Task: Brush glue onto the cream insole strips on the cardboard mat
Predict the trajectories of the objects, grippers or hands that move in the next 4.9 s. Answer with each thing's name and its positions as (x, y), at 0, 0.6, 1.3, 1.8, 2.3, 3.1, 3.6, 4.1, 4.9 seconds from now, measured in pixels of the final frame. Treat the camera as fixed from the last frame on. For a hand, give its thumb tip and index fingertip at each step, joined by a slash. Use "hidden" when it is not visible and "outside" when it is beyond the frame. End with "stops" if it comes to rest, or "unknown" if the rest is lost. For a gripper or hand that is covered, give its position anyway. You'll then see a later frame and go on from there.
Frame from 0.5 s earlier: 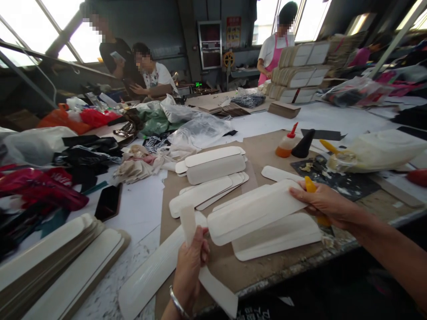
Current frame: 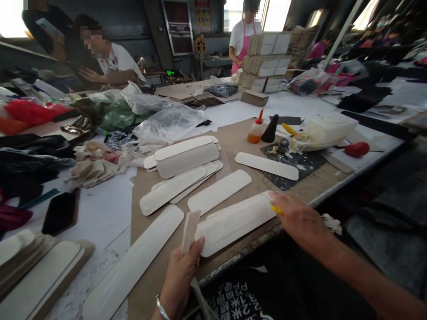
yellow-handled glue brush: (304, 218) (279, 247) (307, 232) (309, 234) (309, 251) (295, 245) hidden hidden (247, 235)
narrow beige strip: (193, 271) (192, 257) (183, 252) (197, 269) (200, 267) (201, 260) (198, 236) (156, 230) (182, 242)
cream insole strip: (237, 223) (230, 225) (234, 227) (249, 219) (252, 222) (242, 221) (230, 209) (191, 234) (213, 260)
cream insole strip: (240, 231) (240, 231) (242, 222) (250, 206) (254, 209) (239, 208) (244, 213) (251, 219) (251, 219)
left hand: (204, 236)/(194, 257) (208, 237)/(197, 260) (201, 237)/(191, 267) (201, 224)/(199, 241) (202, 227)/(202, 233) (190, 223)/(196, 228) (192, 208)/(197, 225) (174, 214)/(185, 207) (202, 230)/(212, 227)
right hand: (275, 208)/(265, 198) (259, 235)/(243, 222) (282, 202)/(277, 207) (288, 205)/(292, 217) (295, 209)/(302, 226) (281, 206)/(289, 224) unknown

